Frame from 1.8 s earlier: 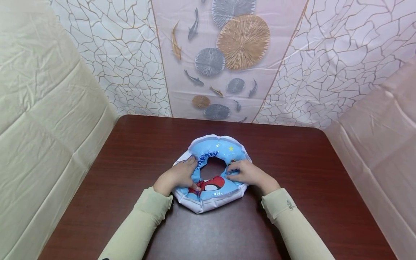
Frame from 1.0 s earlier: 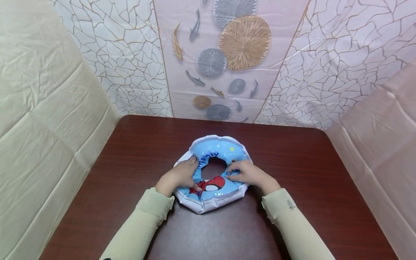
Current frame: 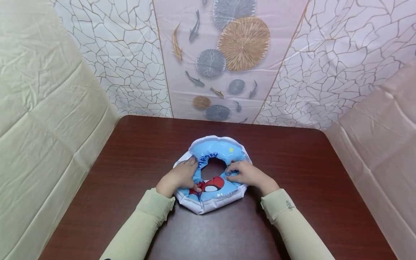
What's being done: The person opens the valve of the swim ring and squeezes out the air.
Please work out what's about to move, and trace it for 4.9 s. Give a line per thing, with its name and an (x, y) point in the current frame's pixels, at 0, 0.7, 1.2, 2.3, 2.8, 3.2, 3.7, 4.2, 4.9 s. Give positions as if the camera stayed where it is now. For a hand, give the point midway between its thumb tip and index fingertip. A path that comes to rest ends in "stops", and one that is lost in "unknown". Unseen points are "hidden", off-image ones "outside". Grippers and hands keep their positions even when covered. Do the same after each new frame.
left hand: (204, 174) (204, 174) (204, 167) (208, 172) (213, 168) (216, 169) unknown
right hand: (230, 177) (230, 176) (230, 176) (231, 167) (230, 169) (229, 170) stops

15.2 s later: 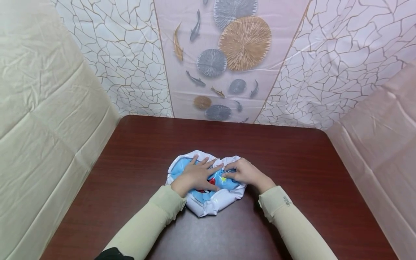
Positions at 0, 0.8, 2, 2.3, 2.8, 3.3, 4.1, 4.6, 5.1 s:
right hand: (227, 174) (226, 173) (226, 173) (226, 173) (226, 174) (226, 174) (241, 156) (246, 161) (246, 161)

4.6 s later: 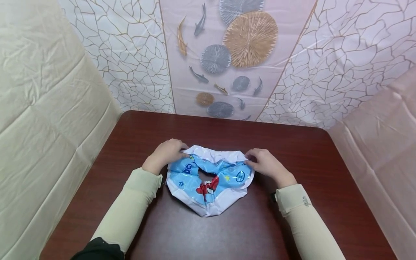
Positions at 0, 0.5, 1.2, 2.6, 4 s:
left hand: (193, 152) (193, 151) (187, 150) (175, 146) (182, 143)
right hand: (248, 160) (249, 159) (251, 156) (259, 154) (259, 150)

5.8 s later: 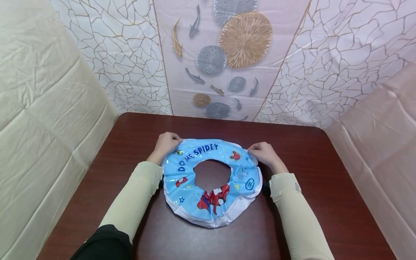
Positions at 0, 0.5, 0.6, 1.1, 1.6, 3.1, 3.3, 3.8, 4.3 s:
left hand: (186, 141) (185, 141) (185, 141) (174, 146) (168, 181) (171, 184) (168, 185) (159, 184) (166, 194)
right hand: (252, 151) (252, 151) (252, 151) (260, 153) (264, 183) (261, 190) (263, 190) (272, 191) (268, 198)

